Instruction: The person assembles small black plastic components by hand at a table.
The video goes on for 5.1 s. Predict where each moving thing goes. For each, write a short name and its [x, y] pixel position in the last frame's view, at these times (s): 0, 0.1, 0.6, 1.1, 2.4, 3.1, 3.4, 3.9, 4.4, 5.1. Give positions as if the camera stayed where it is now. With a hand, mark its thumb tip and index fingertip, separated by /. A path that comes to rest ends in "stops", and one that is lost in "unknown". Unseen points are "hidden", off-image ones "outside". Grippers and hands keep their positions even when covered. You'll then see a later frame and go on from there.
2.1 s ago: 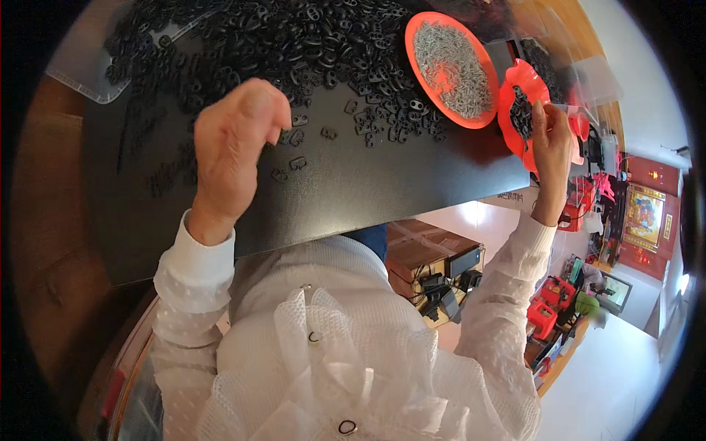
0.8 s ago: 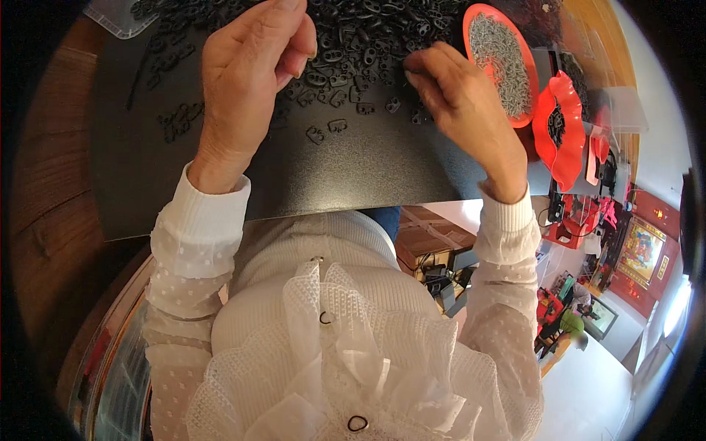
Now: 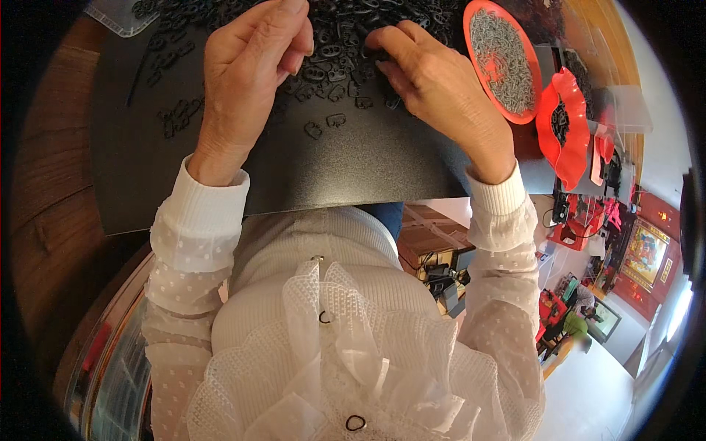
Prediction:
black plastic cord-lock plunger: hidden hidden hidden hidden hidden hidden hidden [544, 102] [573, 131] [545, 120]
left hand: [286, 2]/[302, 35] [285, 3]/[299, 38] [282, 5]/[294, 44] [310, 7]/[319, 40] [357, 28]/[354, 34] [387, 98]/[379, 106] [417, 130]/[408, 137] [546, 115]/[530, 115] [567, 119]/[565, 158] [544, 128]/[536, 138]
right hand: [395, 63]/[388, 50] [397, 68]/[392, 56] [403, 99]/[400, 83] [413, 83]/[410, 67] [459, 92]/[458, 82] [446, 98]/[442, 85] [445, 103]/[449, 97] [545, 125]/[558, 102] [571, 143]/[578, 126] [556, 124]/[560, 119]

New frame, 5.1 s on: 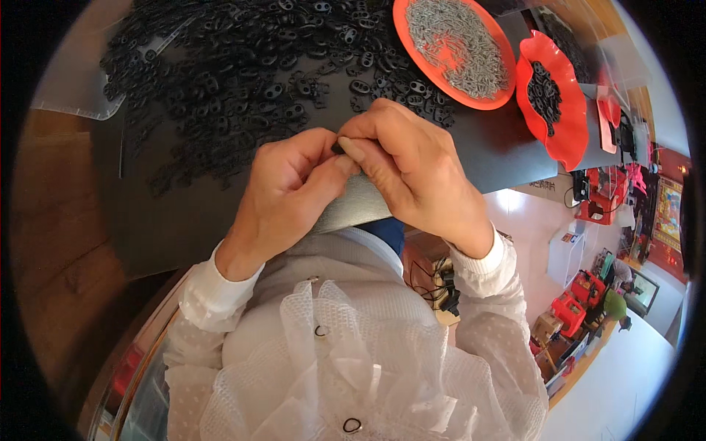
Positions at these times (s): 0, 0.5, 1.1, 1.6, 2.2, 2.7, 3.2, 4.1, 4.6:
black plastic cord-lock plunger: [338, 147] [356, 147] [308, 125] [303, 131] [240, 164] [217, 179] [227, 185] [225, 198] [169, 202]
small metal coil spring: hidden hidden hidden hidden [258, 147] [212, 176] [225, 183] [191, 195] [174, 202]
left hand: [346, 157]/[344, 172] [340, 152]/[335, 171] [297, 131]/[300, 149] [289, 134]/[293, 154] [240, 172]/[246, 185] [216, 186]/[220, 201] [224, 193]/[234, 194] [224, 207]/[219, 215] [170, 212]/[169, 219]
right hand: [354, 145]/[357, 135] [459, 78]/[453, 64] [442, 58]/[429, 50] [440, 59]/[436, 53] [259, 148]/[264, 146] [208, 174]/[222, 175] [222, 180]/[242, 182] [221, 199]/[233, 193] [179, 171]/[183, 162]

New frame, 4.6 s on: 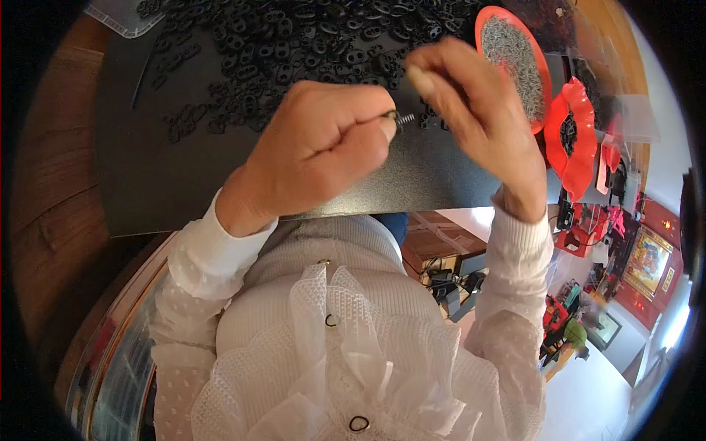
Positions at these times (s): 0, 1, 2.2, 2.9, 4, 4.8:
black plastic cord-lock plunger: [390, 116] [336, 45] [328, 90] [331, 97] [330, 105] [346, 125]
small metal coil spring: [405, 119] [351, 44] [339, 92] [337, 102] hidden hidden
black oval cord-lock housing: hidden [387, 31] [355, 82] [341, 94] [340, 99] [353, 125]
left hand: [386, 130]/[362, 139] [331, 54]/[329, 78] [316, 97]/[306, 123] [324, 107]/[319, 130] [312, 107]/[329, 131] [332, 115]/[319, 141]
right hand: [421, 84]/[422, 77] [399, 35]/[409, 29] [357, 59]/[342, 60] [341, 81]/[344, 75] [334, 131]/[346, 90] [354, 142]/[364, 115]

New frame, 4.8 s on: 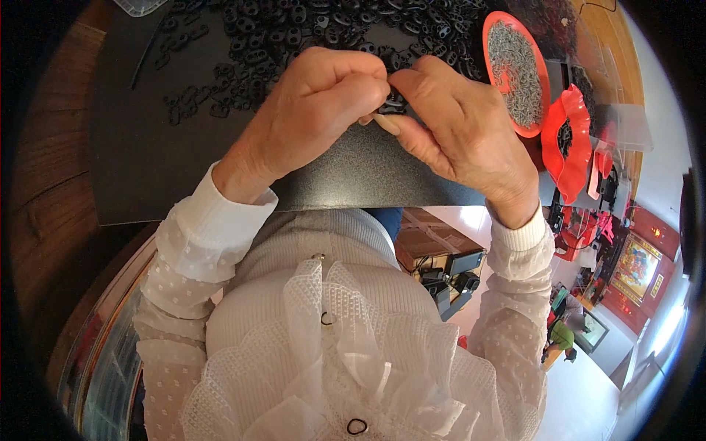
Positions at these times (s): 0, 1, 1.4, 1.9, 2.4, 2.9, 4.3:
black oval cord-lock housing: [394, 100] [445, 111] [592, 135] hidden hidden hidden hidden
black plastic cord-lock plunger: hidden hidden hidden hidden [452, 106] [508, 137] [561, 110]
left hand: [375, 87]/[357, 114] [430, 100]/[410, 123] [396, 30]/[393, 68] [365, 27]/[372, 60] [372, 42]/[365, 72] [491, 143]/[514, 127] [558, 113]/[554, 116]
right hand: [391, 119]/[406, 91] [434, 134]/[453, 105] [593, 136]/[593, 130] [514, 116]/[517, 105] [456, 112]/[468, 111] [519, 140]/[507, 140] [570, 88]/[571, 80]

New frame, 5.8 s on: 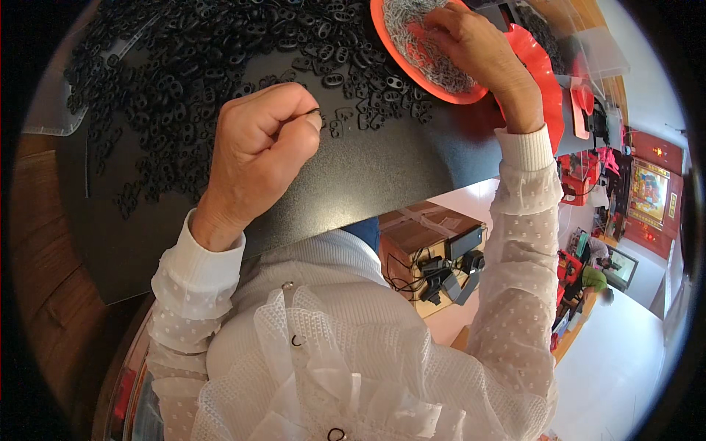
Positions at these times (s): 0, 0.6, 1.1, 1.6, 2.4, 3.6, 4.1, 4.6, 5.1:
black plastic cord-lock plunger: [313, 111] [305, 116] [295, 124] [277, 134] [279, 138] [245, 154] [203, 183] [197, 185] [196, 174]
small metal coil spring: hidden hidden hidden hidden hidden [384, 56] [217, 164] [213, 177] [210, 160]
left hand: [308, 121]/[302, 132] [301, 125]/[293, 137] [285, 136]/[286, 149] [275, 141]/[275, 163] [278, 145]/[275, 167] [249, 163]/[255, 180] [197, 186]/[220, 189] [185, 183]/[213, 183] [181, 173]/[206, 173]
right hand: [438, 30]/[432, 22] [428, 32]/[423, 27] [424, 37]/[436, 41] [415, 42]/[431, 40] [414, 49]/[417, 40] [407, 64]/[410, 63] [241, 172]/[237, 165] [232, 179]/[236, 164] [230, 158]/[221, 142]

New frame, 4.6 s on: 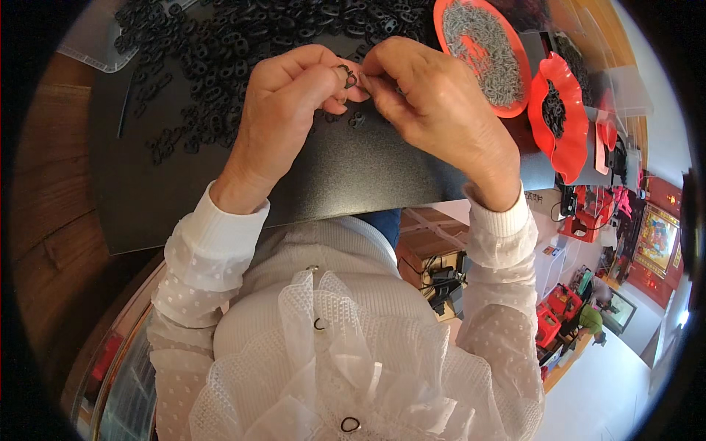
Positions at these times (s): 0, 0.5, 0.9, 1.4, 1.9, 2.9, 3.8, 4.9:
black plastic cord-lock plunger: [346, 76] [340, 71] [333, 64] [329, 59] [320, 65] [311, 84] [320, 109] [188, 80]
small metal coil spring: [360, 77] [352, 67] [339, 48] [360, 45] [325, 51] [313, 75] [324, 102] [197, 73]
left hand: [338, 69]/[359, 81] [327, 64]/[348, 75] [320, 59]/[335, 70] [316, 55]/[338, 66] [312, 70]/[321, 80] [303, 88]/[312, 97] [310, 115]/[309, 124] [179, 86]/[195, 85]
right hand: [377, 82]/[387, 72] [371, 71]/[370, 56] [381, 72]/[359, 53] [367, 55]/[371, 50] [336, 46]/[335, 52] [318, 67]/[322, 75] [331, 105]/[338, 111] [290, 30]/[283, 25]

